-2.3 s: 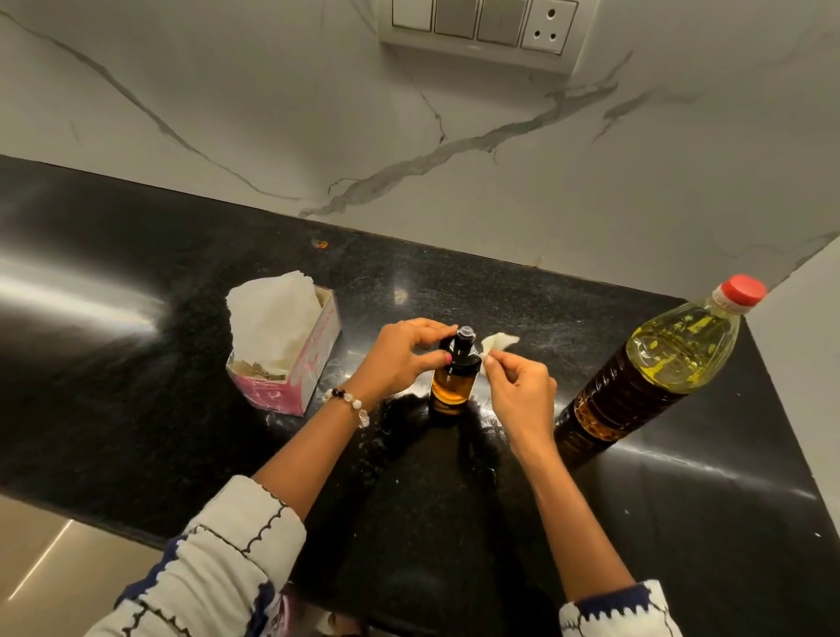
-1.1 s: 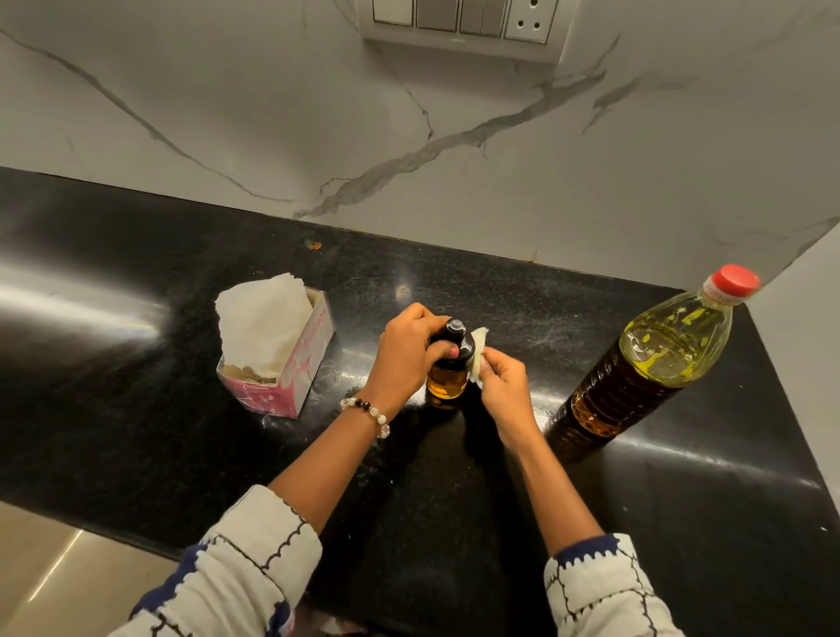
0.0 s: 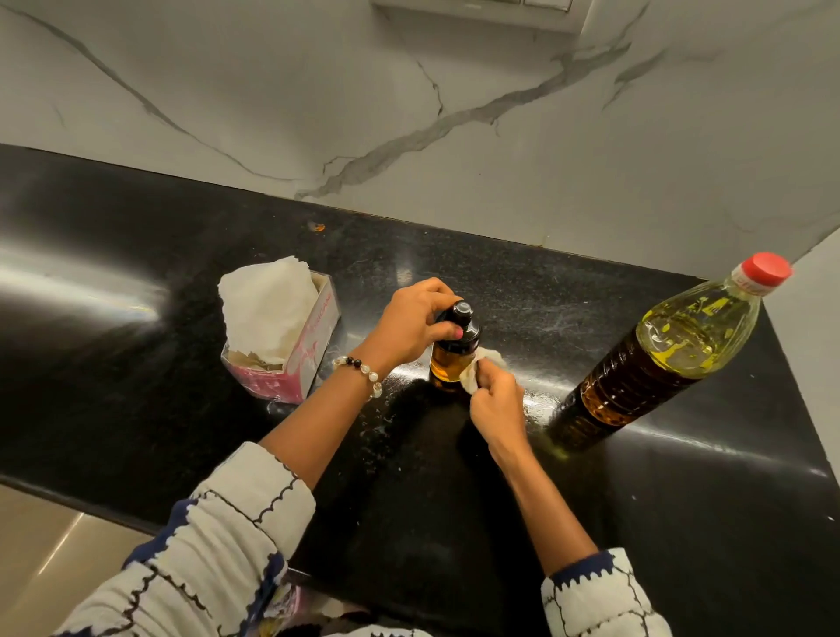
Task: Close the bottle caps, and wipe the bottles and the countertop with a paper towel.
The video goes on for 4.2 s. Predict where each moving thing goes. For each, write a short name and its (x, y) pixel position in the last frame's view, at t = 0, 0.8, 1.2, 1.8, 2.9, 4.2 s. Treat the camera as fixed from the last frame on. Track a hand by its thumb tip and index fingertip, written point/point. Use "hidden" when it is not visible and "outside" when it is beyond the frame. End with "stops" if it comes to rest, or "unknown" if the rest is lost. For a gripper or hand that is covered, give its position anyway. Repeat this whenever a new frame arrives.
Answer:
small oil bottle with black cap: (454, 351) (457, 349) (455, 354) (455, 356) (463, 311) (454, 309)
folded white paper towel: (478, 368) (487, 320) (485, 360) (485, 357) (498, 320) (502, 302)
left hand: (458, 329)/(464, 305) (468, 331)/(472, 301) (459, 332)/(470, 305) (470, 380)/(461, 308) (449, 260)/(475, 275) (433, 246)/(466, 260)
right hand: (481, 395)/(461, 381) (480, 346)/(462, 318) (485, 394)/(462, 368) (481, 383)/(460, 352) (471, 341)/(493, 308) (512, 317)/(459, 308)

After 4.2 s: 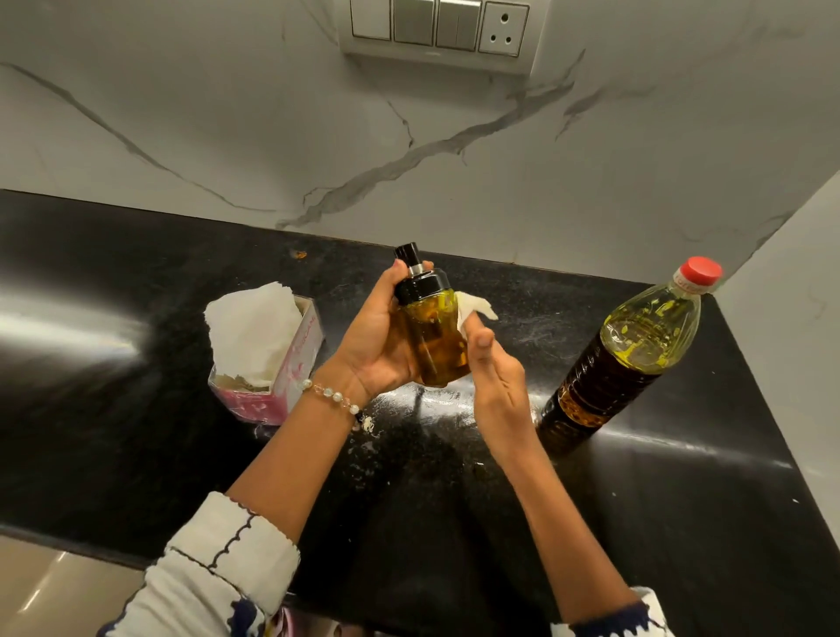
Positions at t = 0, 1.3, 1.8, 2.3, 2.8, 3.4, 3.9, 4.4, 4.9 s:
small oil bottle with black cap: (432, 322) (428, 312) (400, 324) (356, 336) (352, 337) (346, 327) (350, 324) (392, 327) (421, 342)
folded white paper towel: (472, 311) (459, 366) (439, 371) (444, 383) (414, 405) (417, 365) (399, 386) (381, 421) (456, 399)
left hand: (408, 264)/(440, 276) (418, 270)/(421, 263) (384, 283)/(389, 278) (338, 296)/(345, 300) (336, 294)/(342, 297) (331, 283)/(333, 284) (370, 317)/(335, 279) (416, 334)/(389, 289) (443, 355)/(422, 310)
right hand: (481, 323)/(435, 320) (468, 369)/(453, 364) (447, 375)/(435, 362) (449, 376)/(448, 386) (403, 443)/(402, 398) (413, 390)/(407, 363) (408, 407)/(396, 375) (381, 452)/(371, 415) (436, 422)/(449, 394)

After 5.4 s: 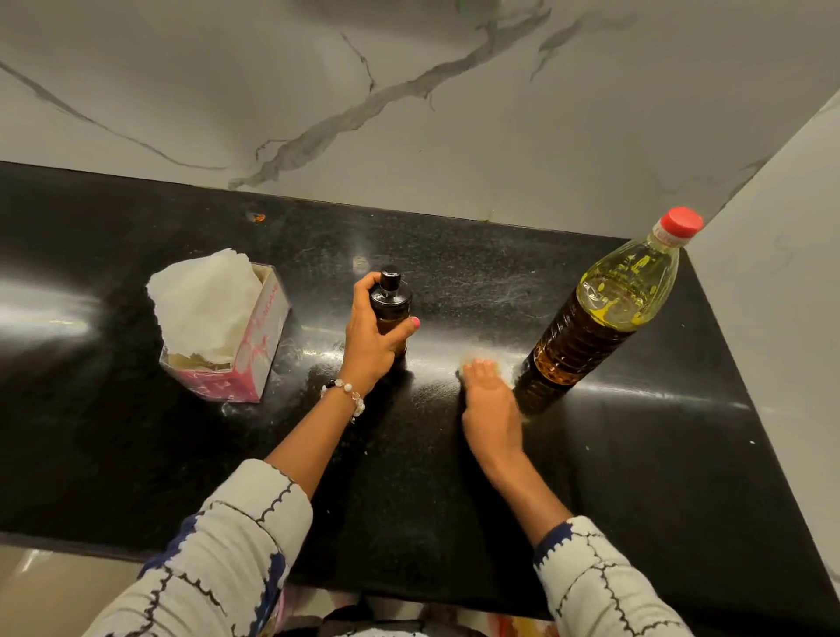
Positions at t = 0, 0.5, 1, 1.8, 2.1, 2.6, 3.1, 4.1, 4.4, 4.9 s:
large oil bottle with red cap: (600, 313) (600, 313) (600, 313) (600, 313) (600, 313) (600, 313) (604, 302) (494, 220) (488, 225) (484, 233)
folded white paper towel: (475, 373) (472, 377) (429, 359) (414, 372) (431, 429) (518, 419) (625, 430) (519, 378) (559, 367) (638, 375)
left hand: (417, 322)/(388, 278) (402, 327)/(372, 287) (337, 335)/(340, 332) (305, 358)/(309, 355) (379, 360)/(382, 357) (562, 328)/(541, 278) (640, 340)/(609, 258) (537, 238)/(482, 164) (530, 244)/(476, 170) (526, 253)/(472, 179)
right hand: (480, 390)/(473, 354) (508, 357)/(506, 341) (391, 387)/(412, 349) (400, 402)/(403, 362) (419, 472)/(401, 427) (500, 444)/(492, 402) (604, 433)/(609, 398) (517, 394)/(505, 357) (518, 365)/(541, 346) (606, 373)/(628, 357)

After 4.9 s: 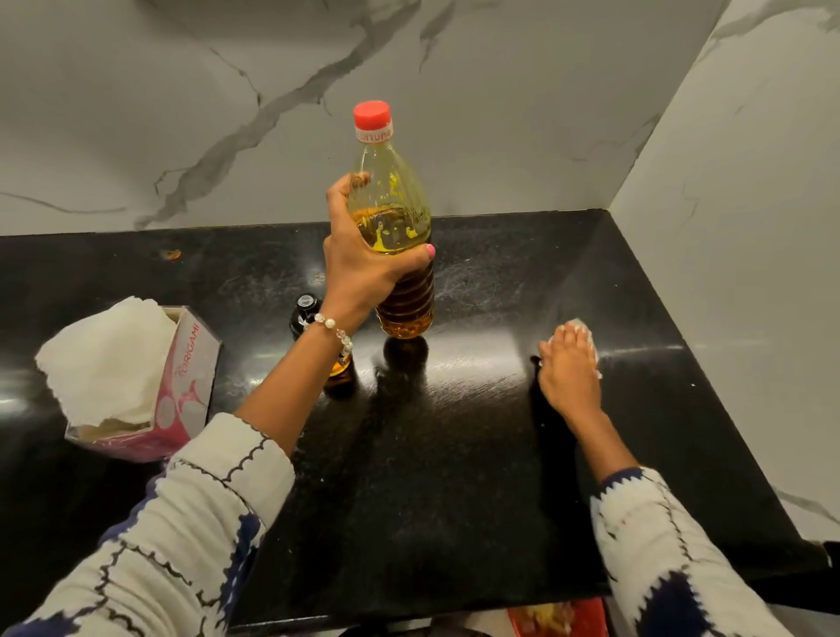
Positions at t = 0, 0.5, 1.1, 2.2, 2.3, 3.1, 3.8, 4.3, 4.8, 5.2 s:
large oil bottle with red cap: (394, 234) (412, 250) (451, 283) stops
folded white paper towel: (580, 343) (427, 405) (442, 425) (457, 456) (453, 470) (344, 421) (312, 535) (417, 487) (451, 498) (577, 468)
left hand: (436, 248)/(368, 181) (451, 270)/(390, 201) (494, 310)/(430, 235) (430, 418)/(437, 408) (411, 421)/(420, 413) (260, 467)/(266, 451) (260, 476)/(267, 458) (354, 490)/(367, 475) (359, 486)/(367, 481) (379, 477)/(384, 476)
right hand: (550, 346)/(569, 326) (434, 436)/(405, 396) (434, 460)/(414, 410) (442, 487)/(416, 449) (466, 499)/(434, 464) (356, 440)/(326, 395) (348, 546)/(290, 518) (407, 523)/(399, 472) (447, 533)/(439, 478) (580, 485)/(568, 441)

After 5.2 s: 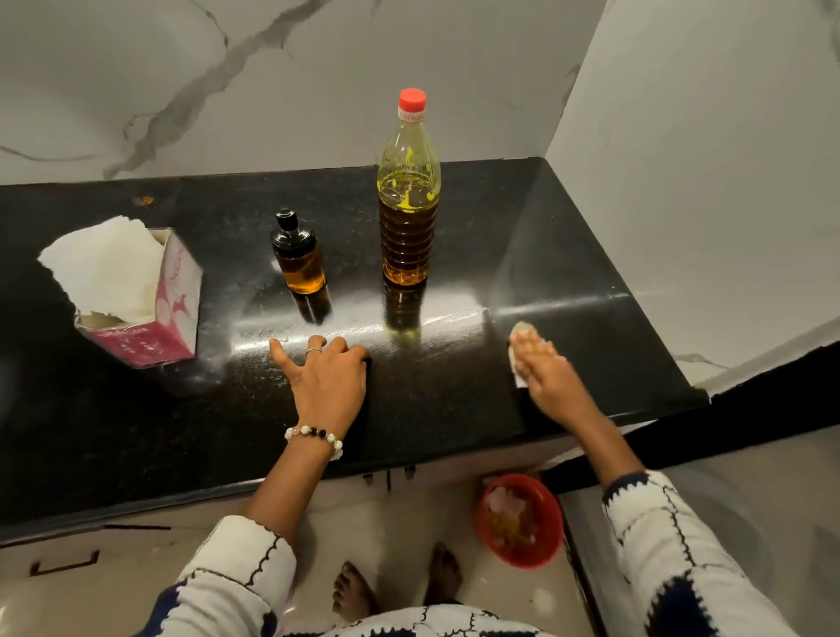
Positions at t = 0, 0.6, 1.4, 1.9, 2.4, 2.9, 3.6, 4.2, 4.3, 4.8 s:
folded white paper towel: (522, 349) (441, 379) (486, 397) (384, 419) (324, 371) (290, 426) (504, 319) (513, 390) (531, 380) (574, 397)
left hand: (358, 361)/(363, 364) (348, 365)/(366, 354) (339, 379)/(364, 352) (301, 393)/(314, 375) (177, 430)/(190, 412) (188, 419)/(201, 403) (362, 368)/(374, 358) (487, 378)/(491, 360) (526, 392)/(524, 354) (579, 405)/(583, 399)
right hand: (525, 362)/(515, 330) (472, 394)/(430, 362) (505, 419)/(480, 381) (370, 471)/(368, 409) (344, 381)/(307, 340) (332, 430)/(264, 414) (520, 347)/(501, 303) (519, 391)/(523, 378) (538, 379)/(540, 366) (586, 420)/(592, 384)

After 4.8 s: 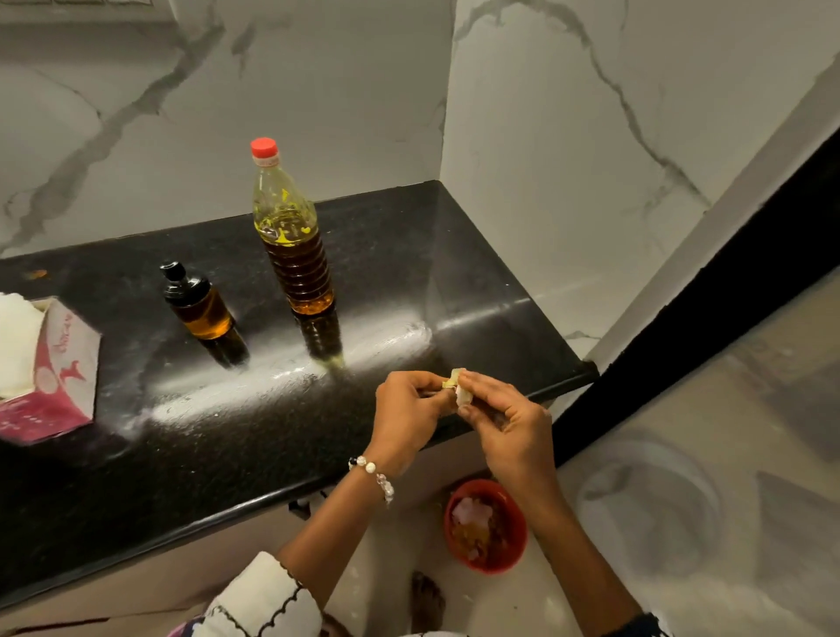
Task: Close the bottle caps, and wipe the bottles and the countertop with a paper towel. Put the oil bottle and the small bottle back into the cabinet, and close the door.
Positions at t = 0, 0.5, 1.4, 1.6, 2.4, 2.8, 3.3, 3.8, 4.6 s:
small oil bottle with black cap: (197, 302) (197, 302) (197, 302) (197, 302) (197, 302) (197, 302) (204, 304) (216, 292) outside
large oil bottle with red cap: (291, 234) (291, 234) (291, 234) (291, 234) (291, 234) (291, 234) (293, 233) (279, 231) outside
folded white paper towel: (458, 386) (500, 438) (512, 506) hidden hidden hidden hidden hidden hidden
left hand: (458, 392)/(461, 386) (501, 435)/(508, 426) (480, 495)/(485, 493) (473, 487)/(481, 485) (343, 323)/(355, 312) (213, 302)/(173, 290) (230, 307)/(189, 294) (233, 299)/(200, 277) outside
right hand: (461, 405)/(461, 370) (508, 437)/(503, 430) (543, 520)/(529, 512) (544, 514)/(533, 505) (419, 295)/(416, 324) (291, 282)/(331, 242) (262, 263)/(306, 227) (246, 265)/(289, 224) unknown

